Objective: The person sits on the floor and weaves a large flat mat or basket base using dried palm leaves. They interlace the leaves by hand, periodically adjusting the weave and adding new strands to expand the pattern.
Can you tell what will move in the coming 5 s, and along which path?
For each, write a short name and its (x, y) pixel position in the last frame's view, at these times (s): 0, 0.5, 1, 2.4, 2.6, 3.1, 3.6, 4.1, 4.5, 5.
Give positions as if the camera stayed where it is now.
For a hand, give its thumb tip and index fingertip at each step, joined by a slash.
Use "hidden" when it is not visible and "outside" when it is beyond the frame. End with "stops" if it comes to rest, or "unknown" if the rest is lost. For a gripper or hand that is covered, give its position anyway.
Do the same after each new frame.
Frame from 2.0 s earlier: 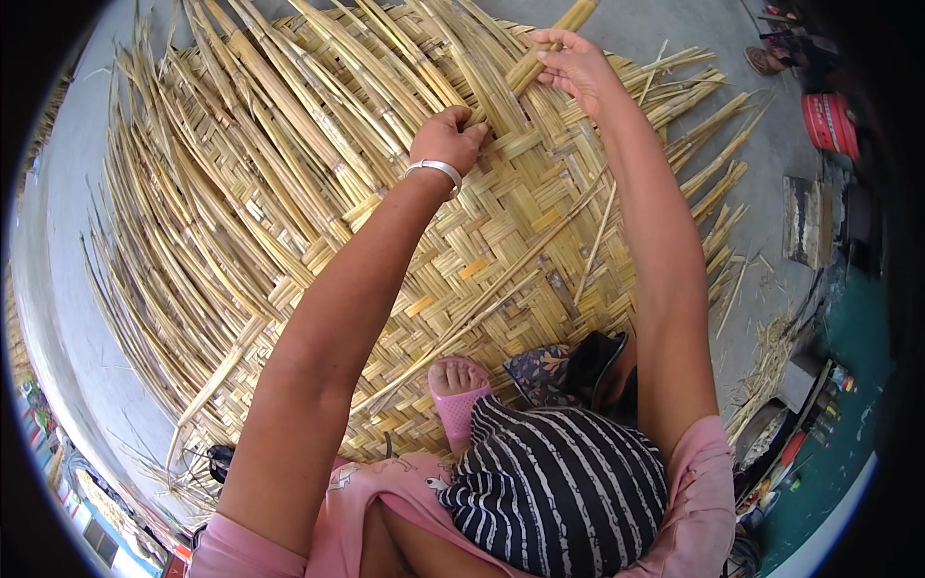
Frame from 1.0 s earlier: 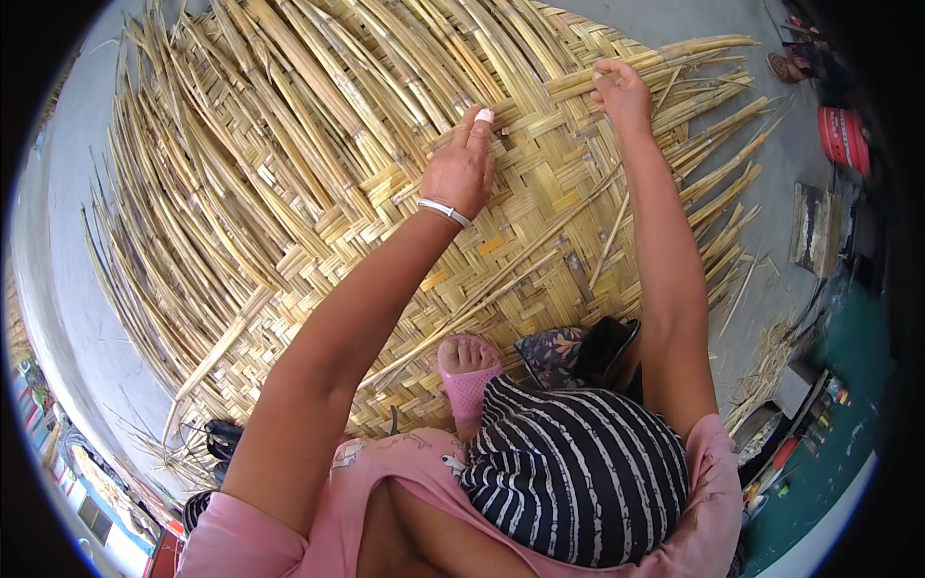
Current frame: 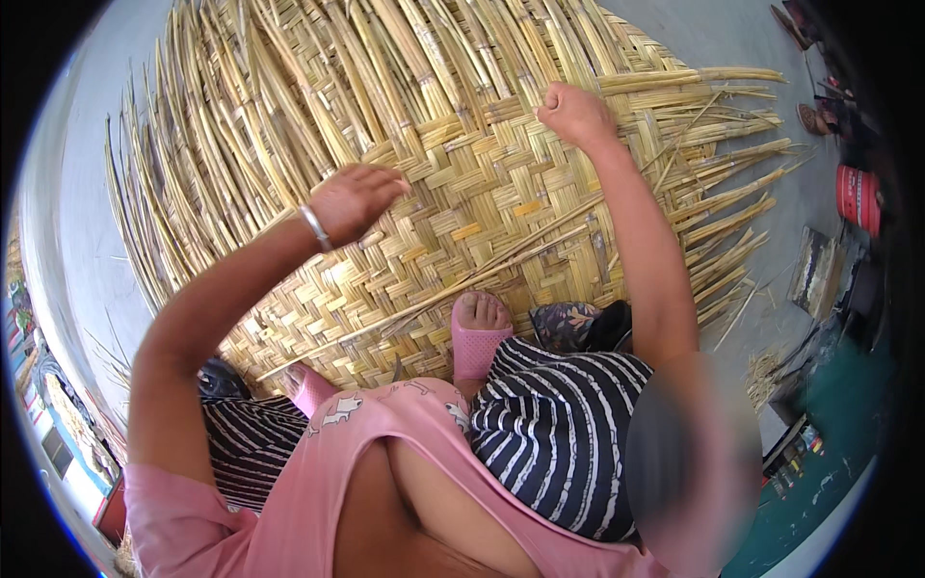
long flattened dried reed strip: (431, 133) (300, 207) (339, 179) (369, 160) (370, 158) (335, 184) (385, 155) (335, 186) (336, 186) (385, 157)
left hand: (385, 198)/(400, 187) (207, 301)/(209, 295) (183, 293)/(195, 282) (201, 280)/(199, 281) (206, 281)/(212, 286) (222, 261)/(221, 254) (285, 214)/(277, 209) (286, 223)/(268, 233) (286, 219)/(270, 232) (284, 227)/(271, 236)
right hand: (541, 113)/(554, 112) (554, 106)/(561, 98) (351, 186)/(354, 170) (442, 210)/(442, 199) (452, 187)/(453, 176) (657, 93)/(658, 90) (685, 76)/(682, 81) (676, 70)/(663, 69) (673, 71)/(664, 67) (665, 56)/(666, 54)

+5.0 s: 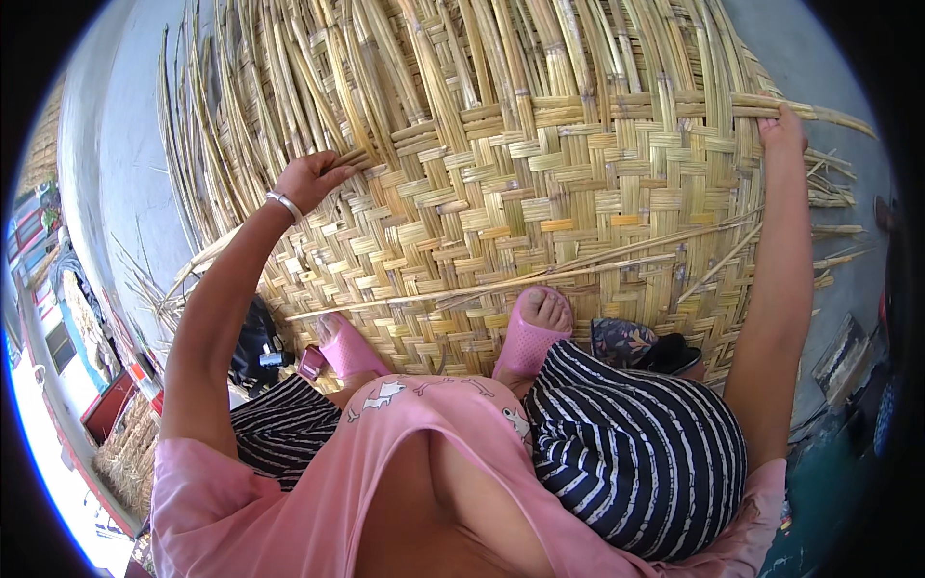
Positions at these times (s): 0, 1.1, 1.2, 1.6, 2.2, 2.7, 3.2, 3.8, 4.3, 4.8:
long flattened dried reed strip: (480, 120) (478, 108) (473, 109) (480, 107) (491, 113) (615, 95) (618, 96) (621, 104) (620, 106) (611, 101)
left hand: (351, 170)/(334, 176) (382, 162)/(348, 132) (403, 173)/(368, 132) (424, 160)/(408, 110) (432, 171)/(424, 125) (587, 145)/(603, 77) (585, 149)/(601, 82) (578, 144)/(606, 90) (577, 144)/(608, 92) (583, 74)/(551, 56)
right hand: (777, 103)/(776, 101) (789, 113)/(797, 113) (713, 91)/(728, 74) (572, 110)/(564, 72) (586, 129)/(579, 92) (741, 93)/(747, 90) (748, 90)/(751, 94) (756, 100)/(762, 107) (721, 87)/(725, 79) (652, 84)/(670, 70)

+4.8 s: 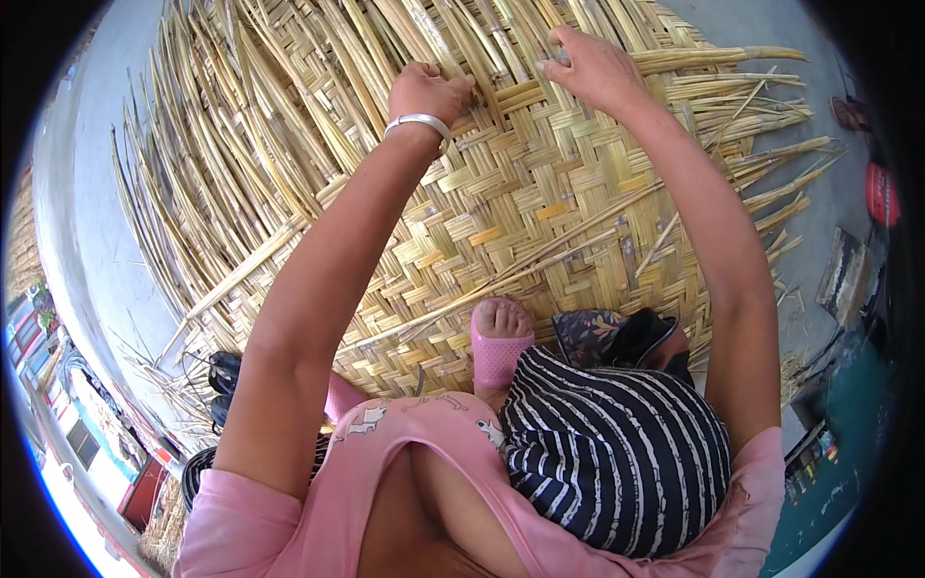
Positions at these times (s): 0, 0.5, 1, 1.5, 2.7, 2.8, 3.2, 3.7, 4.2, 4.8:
long flattened dried reed strip: (510, 98) (508, 100) (516, 99) (545, 89) (458, 128) (456, 128) (386, 159) (346, 185) (343, 185) (353, 181)
left hand: (472, 81)/(442, 74) (479, 91)/(441, 77) (507, 128)/(466, 74) (546, 144)/(533, 98) (541, 138)/(539, 103) (544, 137)/(541, 103) (414, 196)/(362, 164) (351, 207)/(317, 181) (315, 172)/(305, 185) (336, 182)/(303, 175)
right hand: (546, 67)/(563, 46) (529, 79)/(561, 54) (548, 77)/(566, 53) (687, 65)/(685, 68) (663, 73)/(659, 86) (661, 80)/(656, 94) (439, 153)/(403, 146) (426, 114)/(429, 76) (404, 97)/(420, 92) (403, 129)/(430, 83)

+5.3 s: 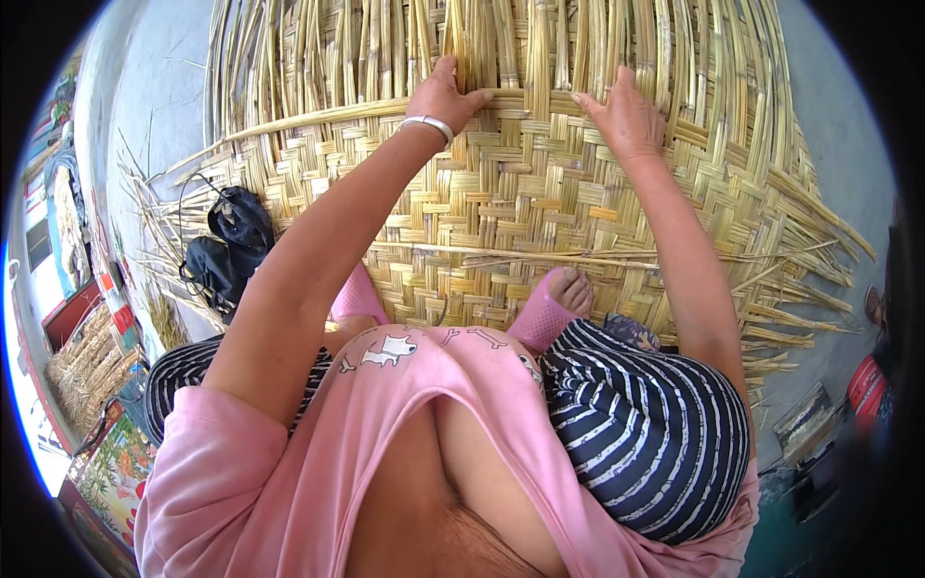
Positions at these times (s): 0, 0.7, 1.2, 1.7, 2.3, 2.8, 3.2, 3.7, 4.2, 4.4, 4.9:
long flattened dried reed strip: (504, 100) (442, 99) (364, 108) (345, 114) (311, 126) (261, 160) (185, 232) (224, 222) (245, 202) (261, 187) (246, 200)
left hand: (485, 90)/(450, 66) (271, 123)/(278, 130) (236, 133)/(248, 126) (239, 128)/(246, 133) (151, 206)/(158, 192) (80, 254)/(86, 243) unknown
right hand: (576, 98)/(618, 84) (608, 167)/(595, 129) (425, 100)/(425, 78) (428, 98)/(440, 85) (440, 99)/(452, 86) (432, 96)/(445, 83) unknown

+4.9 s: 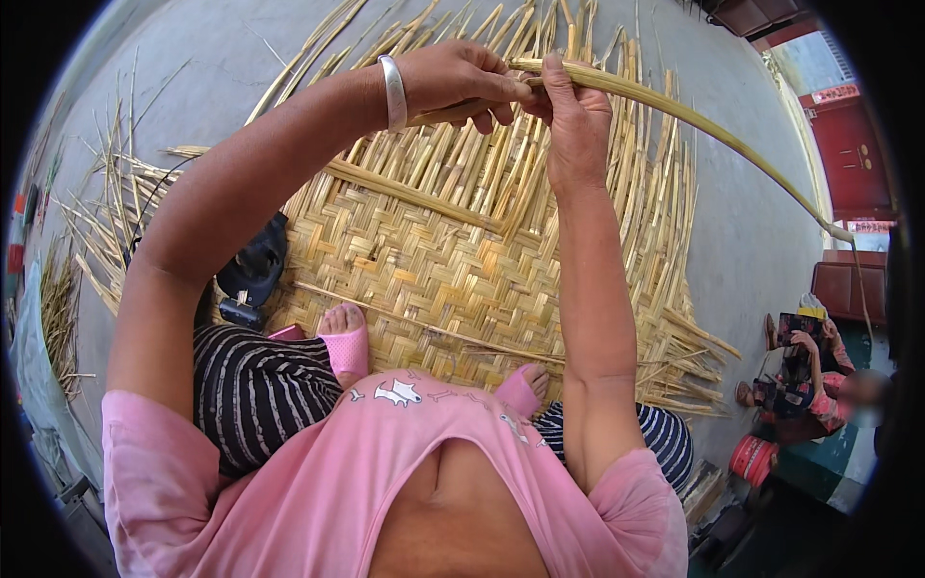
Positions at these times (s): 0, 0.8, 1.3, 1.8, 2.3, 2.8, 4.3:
long flattened dried reed strip: (448, 210) (428, 210) (417, 204) (428, 197) (428, 205) (466, 140) (421, 169)
tapered dried reed offcut: (723, 136) (697, 176) (635, 171) (504, 310) (459, 295) stops
left hand: (524, 85)/(515, 100) (503, 51)/(497, 60) (473, 50)/(464, 52) (202, 51)/(195, 59) (232, 126)/(255, 130) (416, 141)/(411, 151) (428, 118)/(446, 147)
right hand: (554, 61)/(540, 67) (554, 54)/(535, 49) (538, 63)/(516, 57) (395, 263)/(378, 279) (463, 220)/(472, 210) (482, 197)/(493, 196) (490, 189)/(488, 186)

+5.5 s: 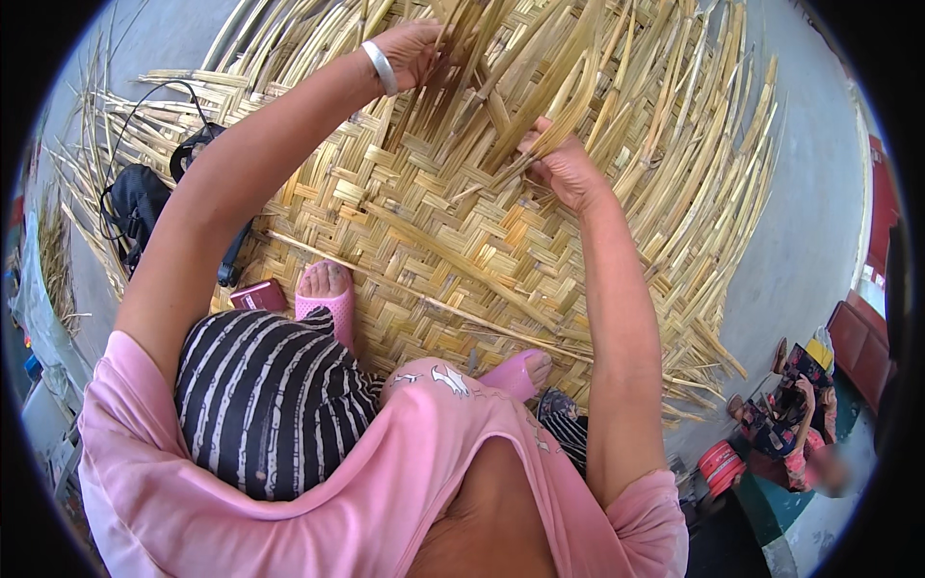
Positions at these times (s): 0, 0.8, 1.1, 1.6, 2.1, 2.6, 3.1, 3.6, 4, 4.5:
long flattened dried reed strip: (465, 51) (403, 84) (398, 105) (394, 106) (389, 106) (384, 105) (381, 76) (433, 52) (477, 53) (451, 49)
left hand: (465, 23)/(477, 31) (347, 46)/(363, 47) (342, 75)/(343, 74) (333, 78)/(334, 80) (319, 70)/(312, 72) (298, 69)/(301, 73) (350, 54)/(368, 52) (426, 80)/(423, 83) (437, 89)/(426, 67) (392, 93)/(390, 93)
right hand: (517, 139)/(514, 125) (508, 163)/(520, 135) (500, 160)/(508, 142) (495, 152)/(515, 134) (476, 174)/(472, 146) (462, 154)/(458, 133) (396, 117)/(405, 100) (404, 123)/(407, 111) (411, 127)/(417, 119) (408, 110)/(416, 104)

